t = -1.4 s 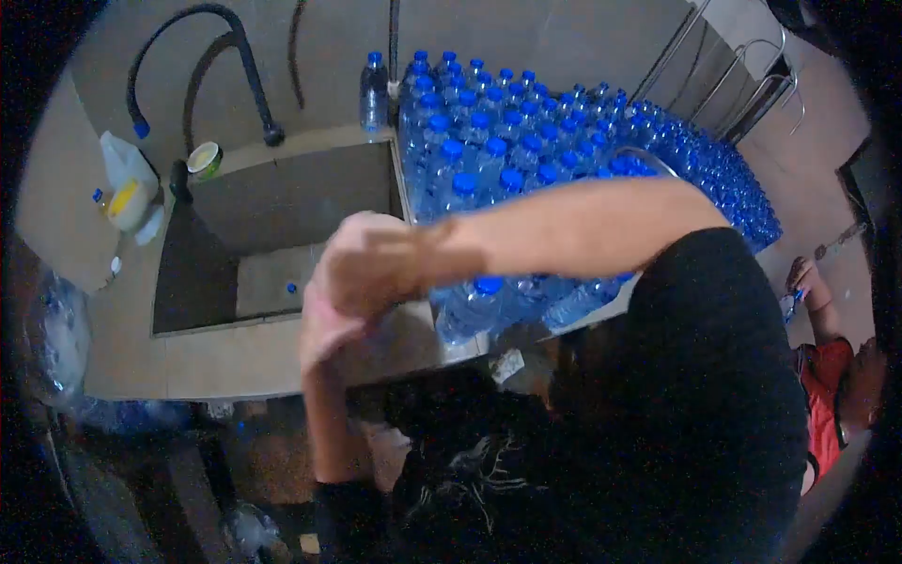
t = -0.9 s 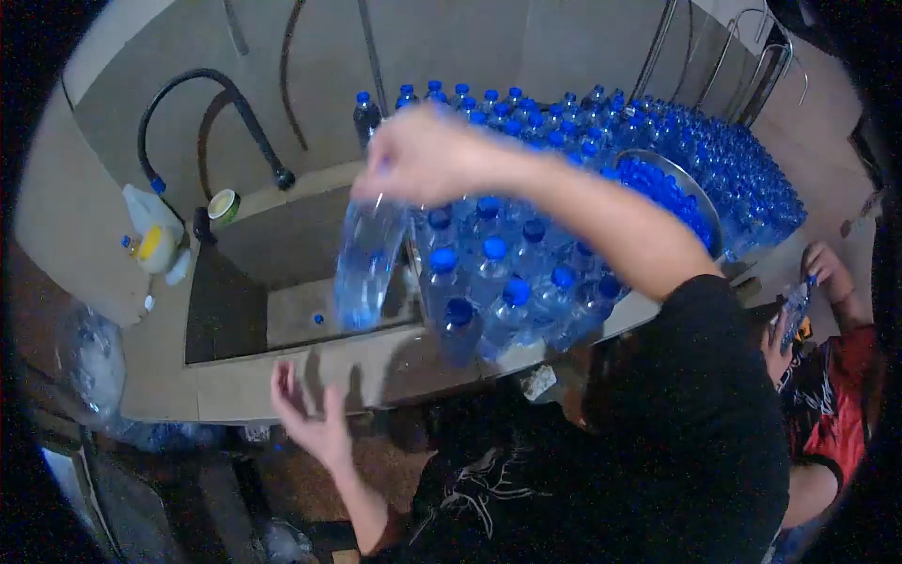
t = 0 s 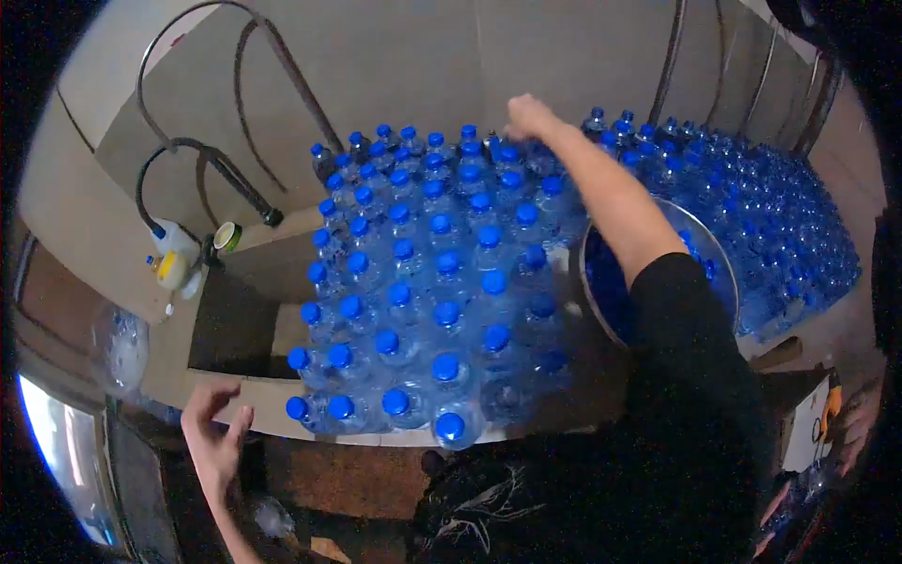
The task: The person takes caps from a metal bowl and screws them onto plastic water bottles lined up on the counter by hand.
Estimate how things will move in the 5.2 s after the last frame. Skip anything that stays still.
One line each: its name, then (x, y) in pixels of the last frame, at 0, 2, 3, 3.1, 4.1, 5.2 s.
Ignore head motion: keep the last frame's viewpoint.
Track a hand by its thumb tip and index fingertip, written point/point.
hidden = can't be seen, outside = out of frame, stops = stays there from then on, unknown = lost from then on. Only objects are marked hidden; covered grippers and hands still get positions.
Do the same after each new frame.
clear plastic water bottle: hidden (181, 332) (248, 416) (247, 417) (265, 405) (271, 404)
left hand: (248, 412)/(235, 395) (109, 283)/(117, 248) (245, 415)/(244, 384) (243, 412)/(240, 382) (275, 410)/(272, 359) (276, 387)/(262, 363)
right hand: (507, 127)/(518, 116) (654, 255)/(650, 246) (213, 411)/(202, 398) (216, 412)/(205, 399) (236, 374)/(250, 363) (237, 395)/(261, 389)

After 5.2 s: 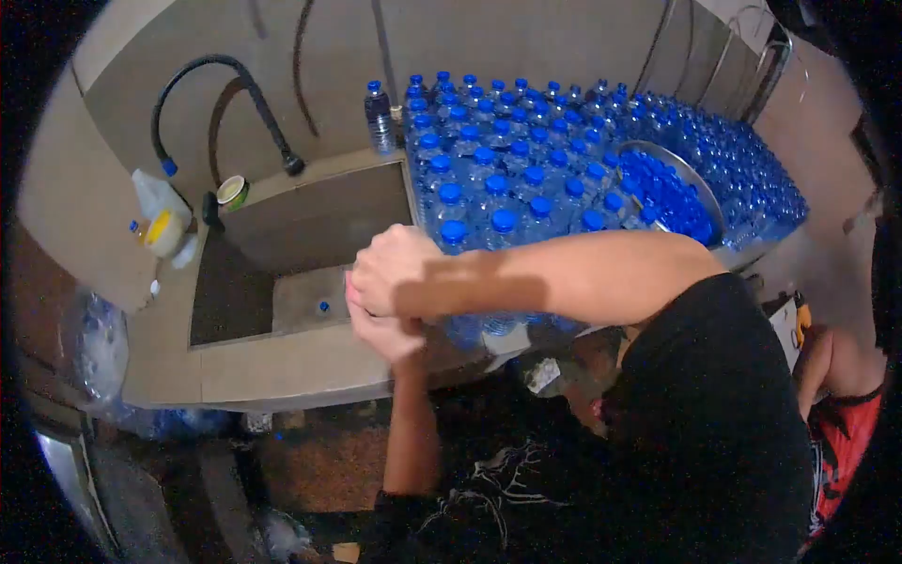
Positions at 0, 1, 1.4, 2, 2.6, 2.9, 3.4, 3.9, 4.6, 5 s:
clear plastic water bottle: (392, 310) (374, 325) (475, 64) (588, 100) hidden hidden hidden hidden hidden hidden
clear plastic water bottle: hidden hidden hidden hidden hidden hidden (580, 69) (360, 418) (686, 300) (670, 247)
left hand: (403, 285)/(358, 274) (397, 282)/(353, 264) (364, 397)/(343, 389) (457, 406)/(449, 405) (504, 416)/(487, 421) (500, 420)/(481, 428) (570, 165)/(446, 99) (413, 403)/(336, 376) (700, 309)/(682, 277) (688, 257)/(662, 232)
right hand: (356, 299)/(385, 289) (350, 288)/(354, 268) outside (582, 71)/(590, 68) (562, 89)/(565, 83) (568, 52)/(574, 48) outside (530, 298)/(512, 247) (676, 218)/(673, 207) (683, 199)/(681, 196)

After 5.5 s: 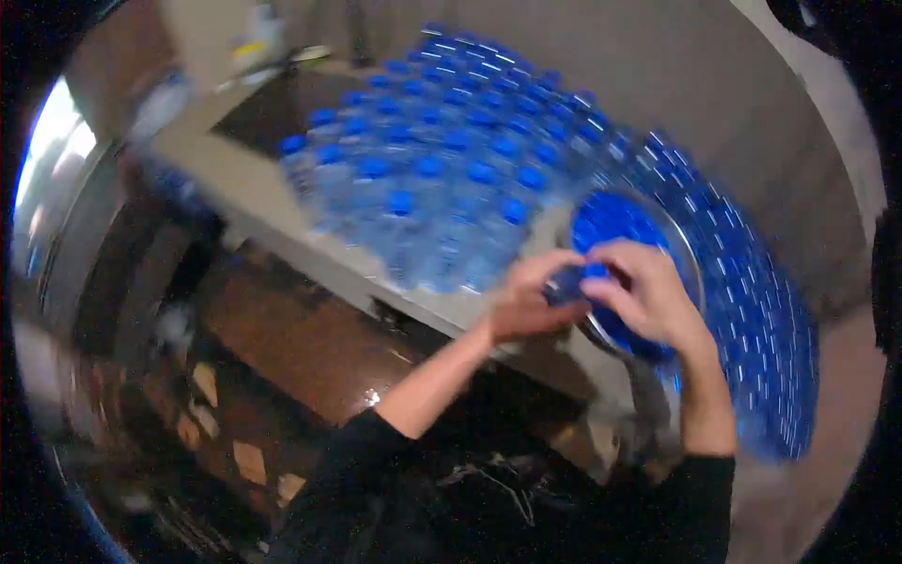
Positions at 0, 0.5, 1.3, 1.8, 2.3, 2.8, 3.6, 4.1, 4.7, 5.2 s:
clear plastic water bottle: (552, 292) (549, 301) (558, 296) (557, 310) (557, 320) (571, 316) (557, 323) (580, 265) (598, 147) (570, 183)
metal bowl of blue caps: (631, 265) (631, 265) (631, 265) (631, 265) (631, 265) (631, 265) (631, 265) (631, 265) (629, 272) (616, 315)
left hand: (585, 311)/(582, 264) (587, 303)/(581, 261) (590, 317)/(582, 261) (592, 317)/(592, 270) (587, 333)/(588, 302) (602, 337)/(604, 293) (590, 319)/(573, 298) (556, 324)/(520, 279) (599, 289)/(558, 266) (578, 368)/(579, 341)
right hand: (596, 287)/(594, 263) (596, 283)/(582, 270) (575, 274)/(596, 267) (579, 274)/(598, 280) (582, 317)/(597, 297) (591, 311)/(609, 305) (565, 297)/(585, 314) (611, 209)/(627, 210) (622, 90)/(642, 104) (572, 145)/(592, 140)

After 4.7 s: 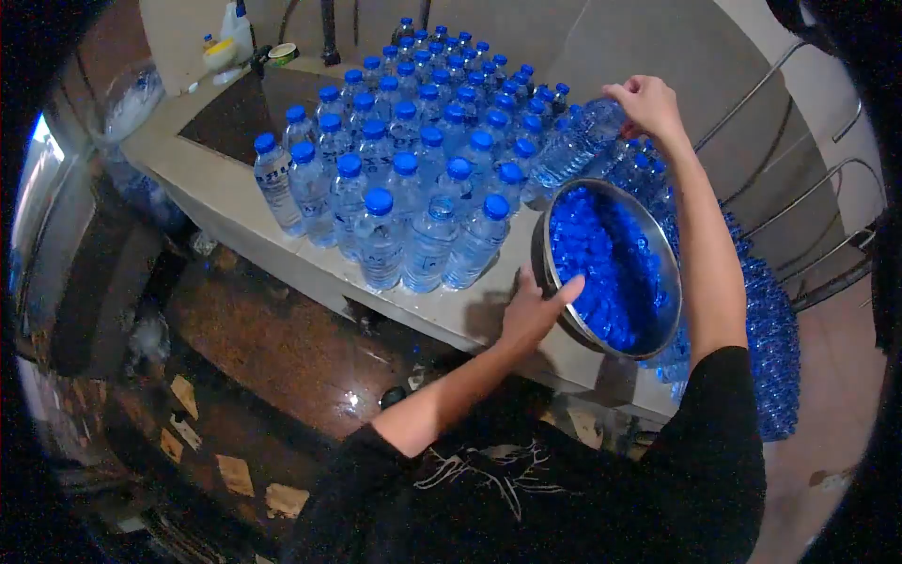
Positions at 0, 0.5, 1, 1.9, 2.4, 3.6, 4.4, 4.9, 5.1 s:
clear plastic water bottle: (578, 144) (547, 179) hidden hidden (544, 184) stops
metal bowl of blue caps: (609, 268) (599, 310) (641, 321) (384, 48) (400, 53) stops
clear plastic water bottle: hidden hidden hidden hidden hidden (578, 275) (588, 291) stops
blue bottle cap: hidden hidden hidden hidden hidden (618, 326) (639, 265) (643, 257) hidden
left hand: (582, 287)/(538, 264) (563, 366)/(561, 338) (567, 388)/(565, 382) (290, 37)/(307, 80) (215, 107)/(247, 111) (638, 264)/(629, 246) (633, 294)/(630, 281) (628, 306)/(645, 274) (645, 307)/(652, 280)
right hand: (604, 86)/(623, 101) (551, 141)/(571, 136) (736, 275)/(738, 246) outside (682, 178)/(687, 153) (611, 330)/(611, 323) (640, 277)/(640, 259) (631, 258)/(638, 266) (637, 269)/(644, 277)

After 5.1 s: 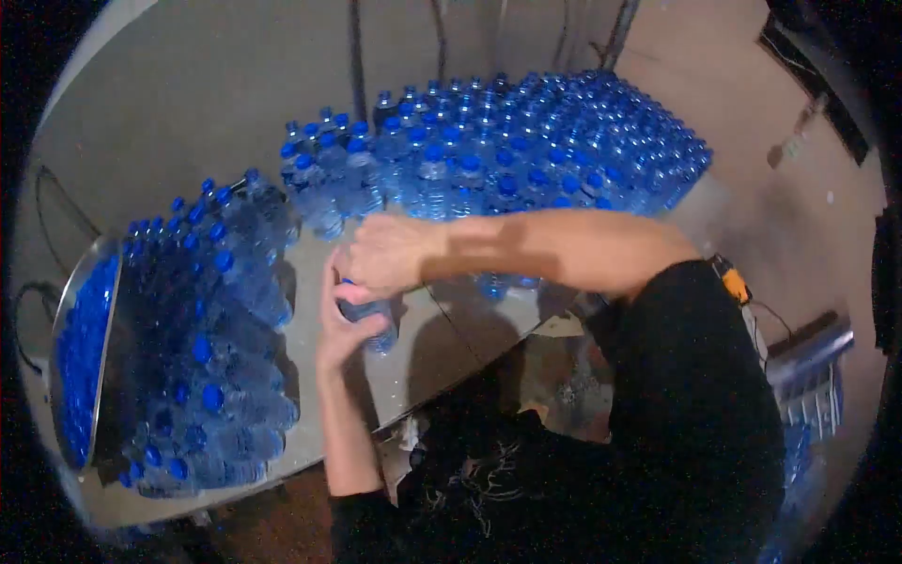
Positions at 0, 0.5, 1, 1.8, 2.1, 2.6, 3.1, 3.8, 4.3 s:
clear plastic water bottle: (372, 313) (393, 315) (400, 309) (271, 316) stops
clear plastic water bottle: (272, 207) (272, 207) (272, 207) (272, 207) (269, 205) (317, 264) (351, 327) (349, 327) (348, 338)
blue bottle cap: hidden hidden hidden hidden hidden hidden hidden (80, 262) (301, 321)
left hand: (395, 304)/(379, 271) (416, 307)/(388, 273) (445, 282)/(396, 262) (302, 344)/(286, 347) (315, 358)/(292, 353) (357, 327)/(311, 319) (371, 369)/(329, 346) (373, 366)/(316, 345) (360, 336)/(304, 311)
right hand: (347, 290)/(369, 277) (360, 310)/(374, 276) (404, 291)/(408, 282) (239, 305)/(247, 283) (247, 176)/(254, 157) (288, 253)/(307, 232) (88, 298)/(81, 278) (82, 278)/(77, 265) (316, 322)/(291, 307)

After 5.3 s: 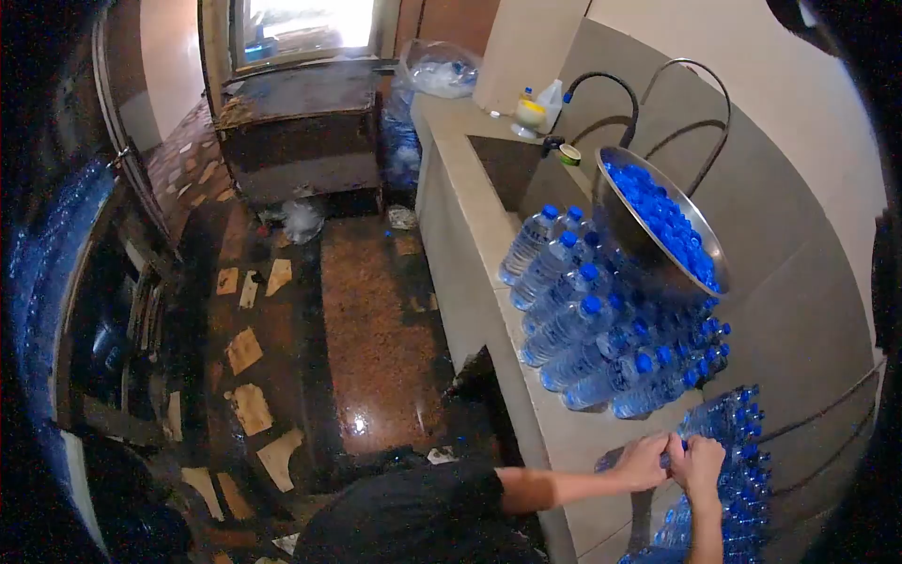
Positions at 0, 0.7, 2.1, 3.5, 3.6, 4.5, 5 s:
clear plastic water bottle: (637, 460) (671, 463) (658, 424) (657, 410) (657, 410) hidden hidden
clear plastic water bottle: hidden hidden hidden (604, 446) (603, 423) (608, 380) (608, 380)
clear plastic water bottle: hidden hidden hidden (669, 477) (651, 469) (633, 418) (606, 423)
clear plastic water bottle: hidden hidden hidden hidden hidden (549, 447) (498, 205)
blue bottle cap: (684, 444) (689, 460) (684, 414) (679, 391) (679, 391) hidden hidden
left hand: (667, 469)/(675, 445) (666, 495)/(693, 469) (635, 460)/(644, 429) (611, 471)/(612, 432) (610, 453)/(606, 410) (553, 467)/(555, 433) (500, 225)/(504, 206)
right hand: (673, 438)/(689, 456) (681, 454)/(684, 469) (674, 412)/(687, 409) (700, 467)/(706, 465) (678, 456)/(685, 453) (592, 477)/(616, 447) (572, 429)/(596, 435)

